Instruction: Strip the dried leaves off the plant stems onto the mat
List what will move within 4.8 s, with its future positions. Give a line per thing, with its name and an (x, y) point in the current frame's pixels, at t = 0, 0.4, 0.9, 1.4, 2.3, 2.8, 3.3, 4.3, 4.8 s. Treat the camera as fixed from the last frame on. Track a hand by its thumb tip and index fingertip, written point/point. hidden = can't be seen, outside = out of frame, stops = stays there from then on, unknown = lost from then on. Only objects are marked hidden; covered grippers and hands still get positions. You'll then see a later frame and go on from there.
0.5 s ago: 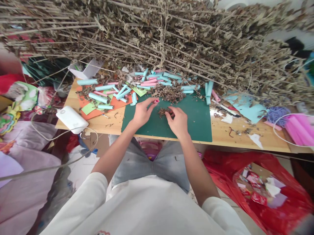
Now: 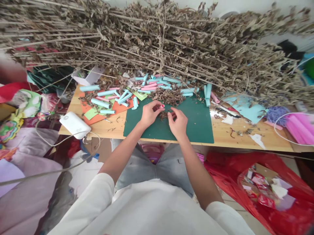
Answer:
right hand: (170, 113)/(170, 109) (169, 114)/(168, 111) (170, 112)/(167, 113) (173, 108)/(172, 107) (168, 104)/(167, 106) (166, 107)/(165, 107) (164, 110)/(161, 107) (172, 111)/(169, 112) (175, 110)/(174, 111)

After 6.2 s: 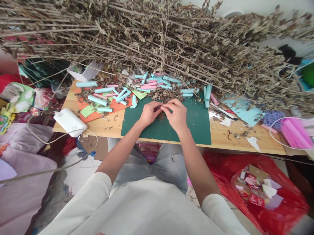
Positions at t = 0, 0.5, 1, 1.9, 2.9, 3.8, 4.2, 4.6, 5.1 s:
white pen-like stick: (227, 114) (227, 114) (227, 114) (227, 114) (227, 114) (227, 113) (242, 116) (195, 111) (181, 105)
right hand: (164, 107)/(163, 107) (163, 110)/(163, 105) (165, 112)/(163, 106) (167, 109)/(165, 108) (164, 109)/(161, 106) (228, 117)/(227, 115) (253, 120)/(257, 124) (202, 109)/(203, 109) (183, 104)/(180, 103)

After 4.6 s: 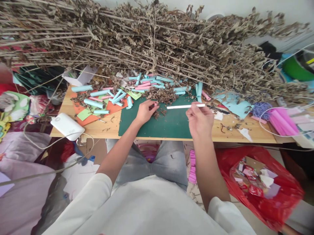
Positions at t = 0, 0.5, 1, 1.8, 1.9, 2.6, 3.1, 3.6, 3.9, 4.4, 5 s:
white pen-like stick: (186, 106) (171, 101) (161, 97) (157, 99) (157, 100) (161, 96) (174, 107) (176, 99) (170, 99) (169, 101) (158, 98)
right hand: (193, 105)/(194, 105) (174, 100)/(171, 100) (164, 93)/(163, 95) (157, 99)/(157, 102) (157, 99)/(157, 102) (161, 93)/(161, 97) (173, 91)/(174, 89) (167, 98)/(165, 101) (163, 99)/(164, 101) (166, 98)/(166, 103) (155, 98)/(157, 102)

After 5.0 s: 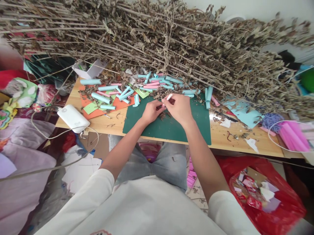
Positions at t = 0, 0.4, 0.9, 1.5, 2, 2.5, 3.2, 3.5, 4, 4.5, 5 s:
white pen-like stick: (168, 99) (167, 99) (166, 97) (166, 98) (169, 97) (167, 98) (169, 97) (169, 98) (168, 97) (170, 97) (189, 92)
right hand: (164, 97)/(166, 102) (166, 100)/(163, 102) (163, 99)/(163, 101) (164, 99)/(164, 101) (165, 98)/(164, 101) (165, 99)/(164, 101) (165, 99)/(163, 101) (165, 99)/(164, 100) (165, 99)/(163, 101) (165, 99)/(163, 101) (188, 88)/(182, 91)

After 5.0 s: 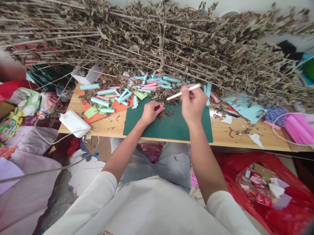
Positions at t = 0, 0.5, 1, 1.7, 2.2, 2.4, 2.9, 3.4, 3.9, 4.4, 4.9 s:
small pink paper tube: (162, 105) (162, 106) (157, 101) (163, 105) (163, 108) (164, 107) (164, 107) (164, 108) (163, 107) (160, 104) (162, 106)
white pen-like stick: (184, 92) (195, 110) (185, 112) (185, 105) stops
left hand: (164, 108)/(163, 108) (165, 108)/(166, 105) (159, 104)/(159, 97) (164, 108)/(165, 107) (165, 110)/(165, 110) (167, 110)/(166, 109) (167, 110)/(166, 109) (166, 110)/(166, 109) (166, 109)/(165, 110) (162, 106)/(162, 105) (165, 108)/(165, 109)
right hand: (184, 88)/(179, 91) (195, 111)/(192, 110) (190, 119)/(184, 112) (174, 110)/(171, 111) (169, 107)/(166, 109) (172, 104)/(169, 105) (168, 106)/(165, 106) (167, 110)/(171, 104) (170, 110)/(163, 108) (167, 111)/(165, 112) (168, 108)/(166, 109)

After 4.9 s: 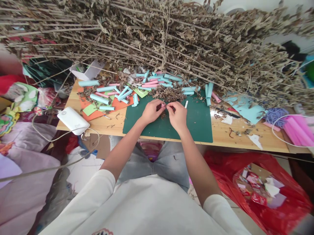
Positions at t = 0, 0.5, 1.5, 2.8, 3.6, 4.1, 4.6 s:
left hand: (165, 107)/(165, 108) (166, 108)/(164, 109) (164, 108)/(163, 110) (162, 103)/(162, 102) (164, 104)/(163, 107) stops

